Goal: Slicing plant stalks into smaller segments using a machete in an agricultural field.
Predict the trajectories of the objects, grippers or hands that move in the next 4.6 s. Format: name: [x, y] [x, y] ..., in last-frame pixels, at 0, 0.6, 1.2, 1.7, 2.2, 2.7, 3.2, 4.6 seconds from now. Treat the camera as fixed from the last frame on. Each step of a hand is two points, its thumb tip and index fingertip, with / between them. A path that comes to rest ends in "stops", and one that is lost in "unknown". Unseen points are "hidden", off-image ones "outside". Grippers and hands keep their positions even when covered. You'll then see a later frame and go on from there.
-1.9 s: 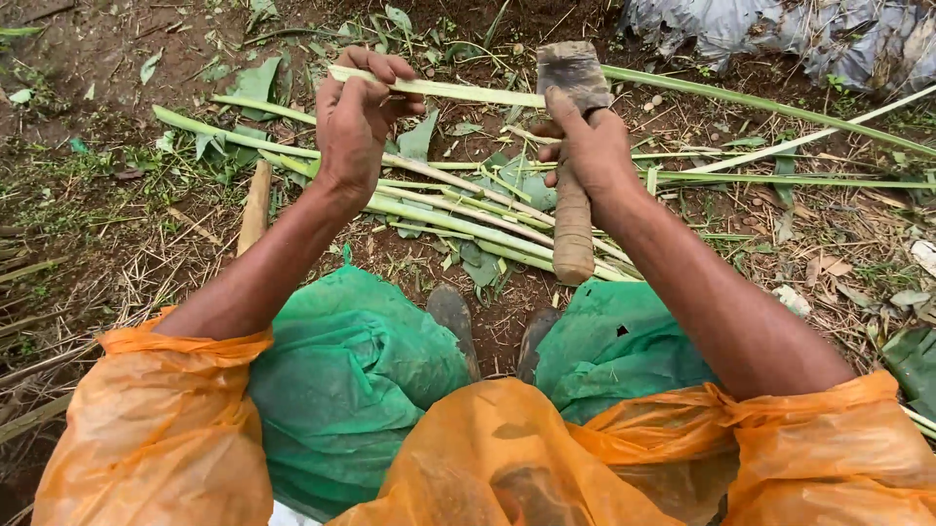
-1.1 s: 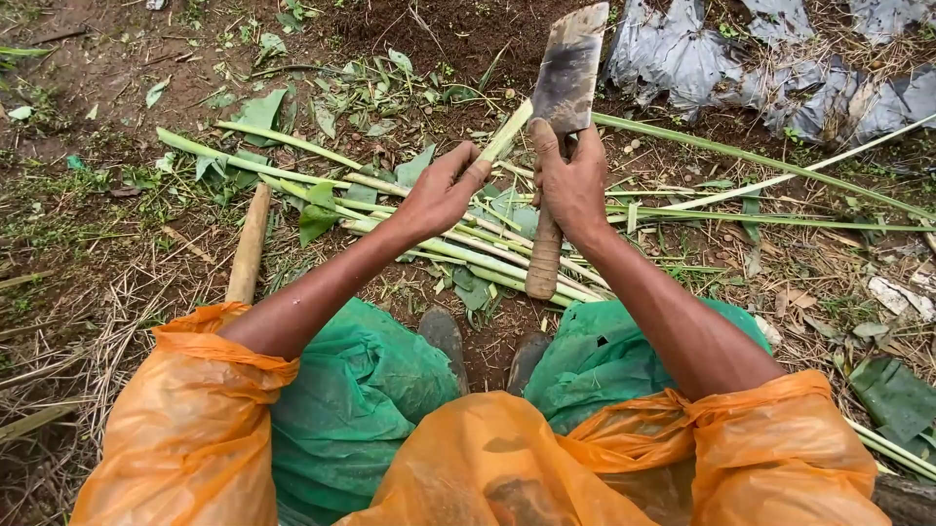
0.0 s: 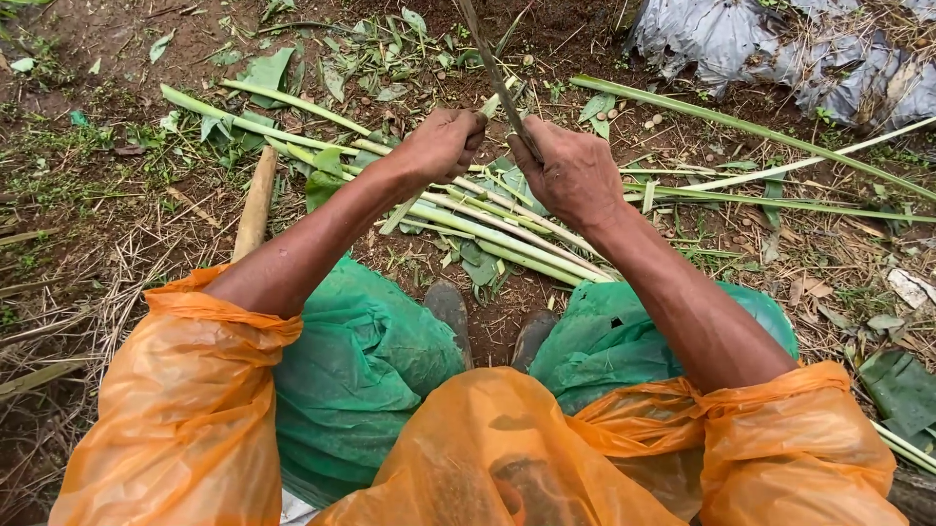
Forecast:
machete with wooden handle: [505, 95] [542, 106] [495, 123] [548, 104] [511, 113] [532, 109] [508, 120] [543, 115]
pale green stalk piece: [446, 153] [461, 123] [410, 155] [477, 117] [474, 138] [467, 111] [459, 121] [471, 102]
left hand: [479, 118]/[470, 143] [479, 117]/[486, 134] [460, 125]/[468, 122] [491, 121]/[492, 147] [494, 127]/[489, 159] [469, 117]/[465, 132] [455, 128]/[467, 122] [473, 104]/[481, 136]
right hand: [513, 143]/[528, 142] [538, 134]/[547, 133] [507, 150]/[510, 140] [540, 126]/[548, 122] [521, 140]/[532, 139] [529, 140]/[539, 136] [515, 142]/[528, 144] [532, 132]/[546, 131]

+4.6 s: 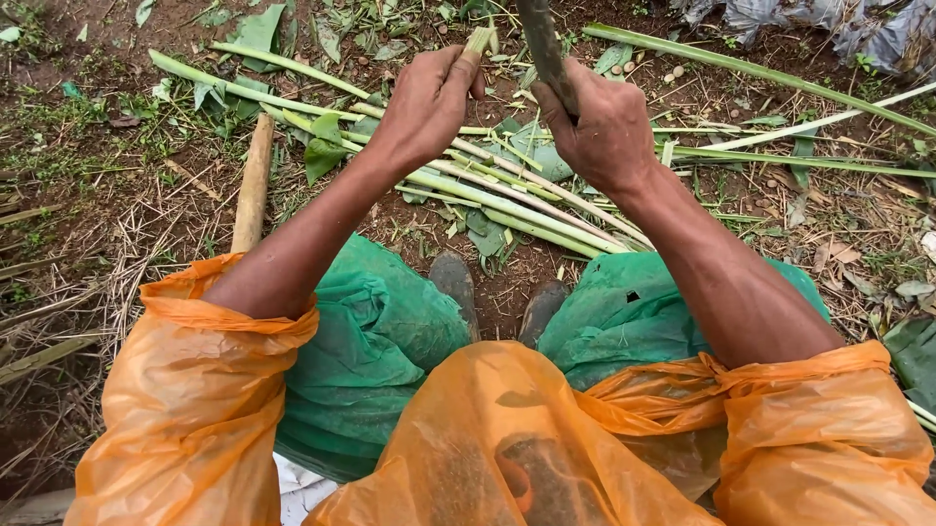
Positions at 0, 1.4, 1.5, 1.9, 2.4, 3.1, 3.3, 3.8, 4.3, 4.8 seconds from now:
machete with wooden handle: [548, 66] [498, 82] [497, 77] [535, 70] [504, 82] [530, 73] [498, 81] [522, 71] [528, 61] [504, 82]
pale green stalk piece: [468, 53] [440, 33] [444, 34] [462, 39] [461, 59] [465, 47] [450, 48] [454, 39] [521, 105] [450, 37]
left hand: [470, 55]/[480, 92] [430, 51]/[442, 44] [446, 67]/[461, 63] [449, 51]/[474, 84] [452, 65]/[456, 98] [452, 62]/[451, 85] [437, 57]/[432, 73] [446, 48]/[454, 83] [507, 109]/[498, 146] [448, 50]/[451, 89]
right hand: [537, 86]/[553, 84] [501, 116]/[518, 115] [506, 105]/[520, 105] [527, 92]/[538, 89] [503, 109]/[523, 113] [517, 97]/[531, 84] [500, 115]/[519, 111] [516, 101]/[529, 99] [522, 94]/[530, 84] [504, 109]/[517, 103]

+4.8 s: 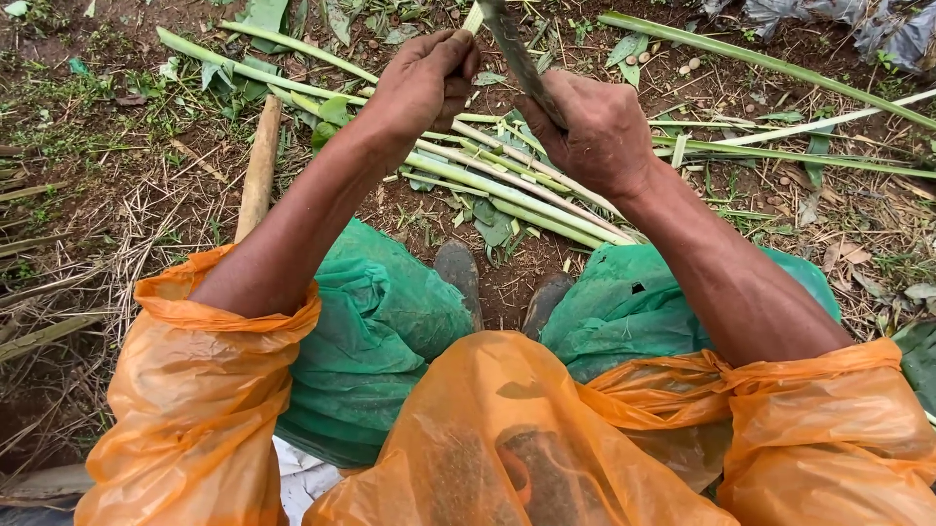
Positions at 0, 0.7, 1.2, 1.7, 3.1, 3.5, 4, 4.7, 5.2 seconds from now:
machete with wooden handle: [524, 70] [515, 74] [507, 77] [524, 70] [713, 80] [769, 111] [771, 103] [768, 111] [763, 107]
left hand: [468, 35]/[469, 75] [456, 43]/[465, 73] [457, 54]/[460, 48] [450, 32]/[463, 64] [332, 55]/[327, 50] [333, 138]/[336, 131] [351, 152]/[350, 155] [359, 141]/[359, 139] [358, 140]/[358, 138]
right hand: [523, 98]/[535, 92] [516, 104]/[528, 97] [508, 107]/[520, 101] [520, 99]/[532, 90] [694, 8]/[704, 11] [771, 90]/[770, 87] [758, 67]/[755, 70] [755, 74]/[750, 74] [753, 75]/[748, 79]

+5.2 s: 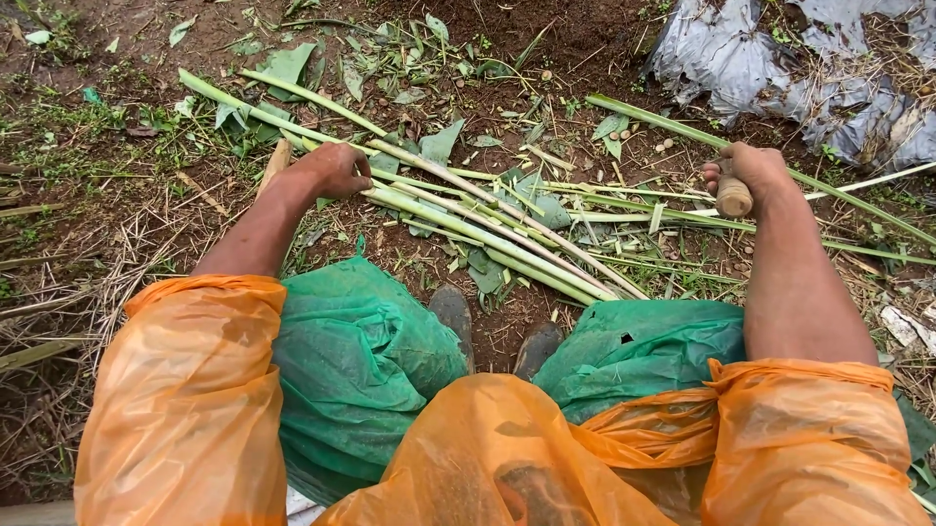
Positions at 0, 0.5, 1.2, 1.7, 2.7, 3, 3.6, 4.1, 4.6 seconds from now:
machete with wooden handle: [730, 183] [655, 203] [558, 205] [571, 214] [574, 206] [566, 178] [535, 158] [529, 161] [524, 184]
pale green stalk piece: hidden hidden hidden hidden [505, 141] [514, 143] [521, 151] [517, 147] [520, 139]
left hand: [371, 184]/[369, 183] [404, 200]/[400, 194] [467, 185]/[465, 179] [470, 206]/[471, 202] [503, 128]/[510, 113] [514, 152]/[519, 138] [519, 160]/[525, 146] [513, 163]/[516, 138] [519, 145]/[518, 131]
right hand: [721, 156]/[716, 158] [627, 201]/[636, 196] [559, 228]/[565, 221] [565, 225]/[574, 220] [566, 179]/[576, 184] [561, 193]/[560, 191] [531, 175]/[538, 172] [525, 174]/[531, 171] [523, 194]/[525, 191]

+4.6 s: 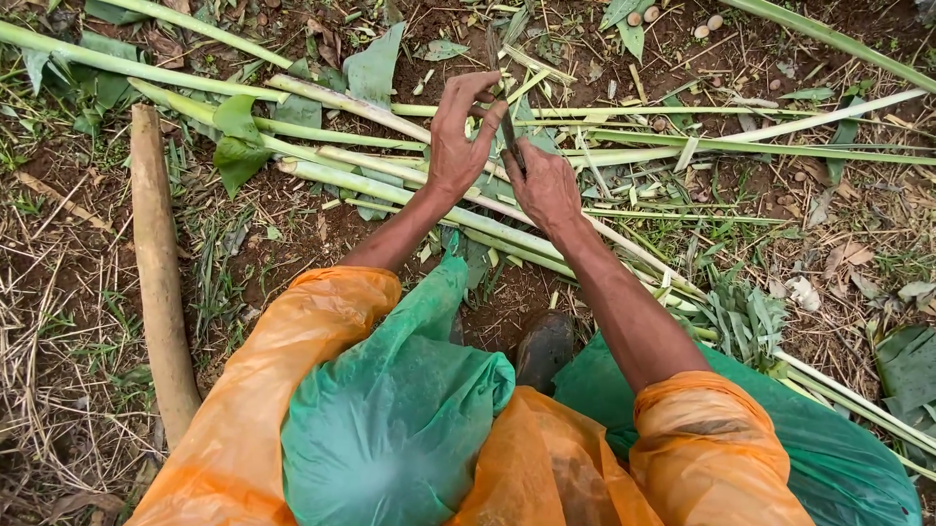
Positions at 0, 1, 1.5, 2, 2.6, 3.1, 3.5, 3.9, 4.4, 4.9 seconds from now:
machete with wooden handle: [510, 134] [499, 148] [602, 160] [721, 130] [614, 184] [581, 188] [602, 139] [647, 133] [624, 143] [635, 139]
pale green stalk piece: [500, 88] [484, 122] [442, 88] [528, 4] [552, 46] [546, 60] [543, 68] [563, 71] [566, 67] [554, 56]
left hand: [500, 101]/[496, 72] [483, 113]/[481, 100] [384, 50]/[381, 51] outside outside outside/[454, 10] [503, 22]/[479, 20] [511, 35]/[490, 39] [536, 44]/[517, 42] [530, 47]/[512, 46]
right hand: [510, 152]/[512, 143] [496, 165]/[504, 166] [588, 153]/[589, 160] [699, 144]/[691, 146] [607, 196]/[605, 205] [582, 203]/[579, 202] [607, 178]/[605, 170] [621, 173]/[618, 157] [602, 183]/[601, 167] [609, 185]/[611, 164]

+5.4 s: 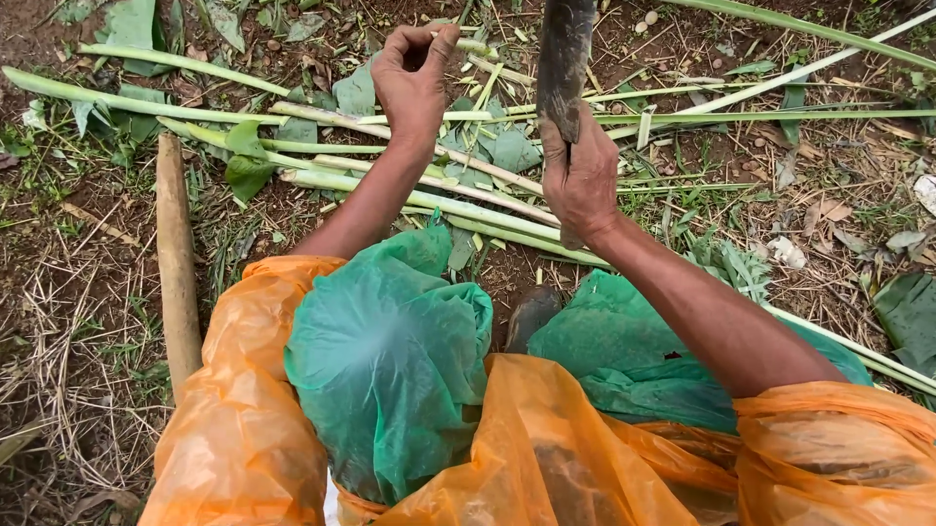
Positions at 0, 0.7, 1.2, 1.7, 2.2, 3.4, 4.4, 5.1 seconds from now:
machete with wooden handle: [560, 102] [490, 127] [505, 151] [524, 176] [513, 162] [516, 144] [501, 141] [520, 131]
pale green stalk piece: [462, 44] [467, 62] [473, 64] hidden hidden hidden hidden hidden
slender light green stalk: [449, 115] [449, 115] [449, 115] [428, 112] [431, 97] [420, 83] [399, 82] [397, 92]
left hand: [453, 31]/[443, 36] [455, 55]/[448, 59] [461, 56]/[456, 59] [407, 140]/[419, 114] [422, 113]/[421, 122] [424, 97]/[421, 105] [435, 91]/[428, 92] [434, 82]/[424, 92]
right hand: [543, 131]/[544, 121] [494, 150]/[493, 149] [502, 164]/[503, 159] [517, 188]/[529, 182] [510, 182]/[514, 181] [517, 172]/[519, 176] [502, 169]/[503, 161] [511, 158]/[513, 161]

